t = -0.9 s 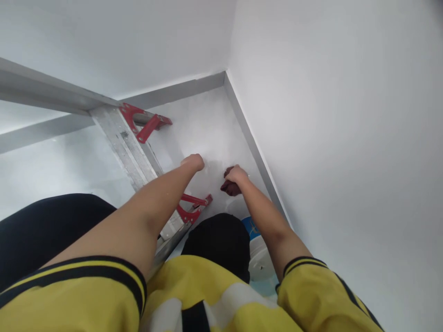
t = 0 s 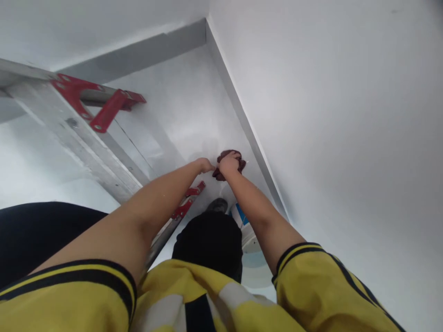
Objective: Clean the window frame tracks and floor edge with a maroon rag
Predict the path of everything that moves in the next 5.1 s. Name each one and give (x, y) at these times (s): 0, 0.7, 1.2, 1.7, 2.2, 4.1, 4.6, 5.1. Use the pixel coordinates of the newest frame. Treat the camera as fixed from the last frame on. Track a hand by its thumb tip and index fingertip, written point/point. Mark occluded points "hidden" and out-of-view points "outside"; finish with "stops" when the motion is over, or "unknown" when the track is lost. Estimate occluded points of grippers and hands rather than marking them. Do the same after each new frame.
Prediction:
maroon rag: hidden (236, 168) (238, 168) (224, 180) (217, 193) (178, 288) (177, 284) (251, 263)

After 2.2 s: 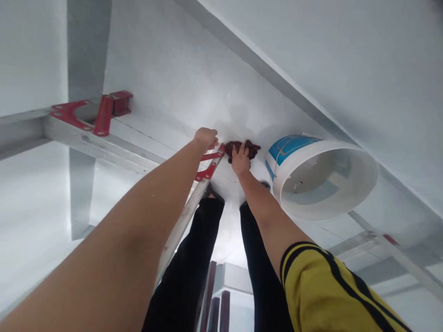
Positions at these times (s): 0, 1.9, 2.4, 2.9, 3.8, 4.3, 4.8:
maroon rag: (241, 150) (240, 231) (244, 229) (310, 201) (245, 195) (224, 192) (228, 199)
left hand: (218, 136)/(219, 138) (234, 242)/(235, 220) (239, 232)/(244, 215) (310, 198)/(315, 198) (240, 186)/(243, 190) unknown

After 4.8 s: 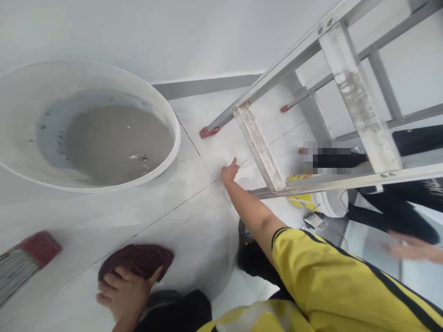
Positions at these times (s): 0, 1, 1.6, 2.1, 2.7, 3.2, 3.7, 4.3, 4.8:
maroon rag: (136, 265) (142, 265) (134, 276) (142, 264) (177, 217) (177, 222) (157, 264) (181, 253) (181, 238)
left hand: (161, 263)/(117, 264) (179, 265)/(137, 261) (157, 276)/(117, 277) (152, 282)/(130, 279) (176, 233)/(169, 223) (118, 282)/(117, 279) (172, 287)/(179, 283) (171, 261)/(189, 263) (184, 255)/(189, 255)

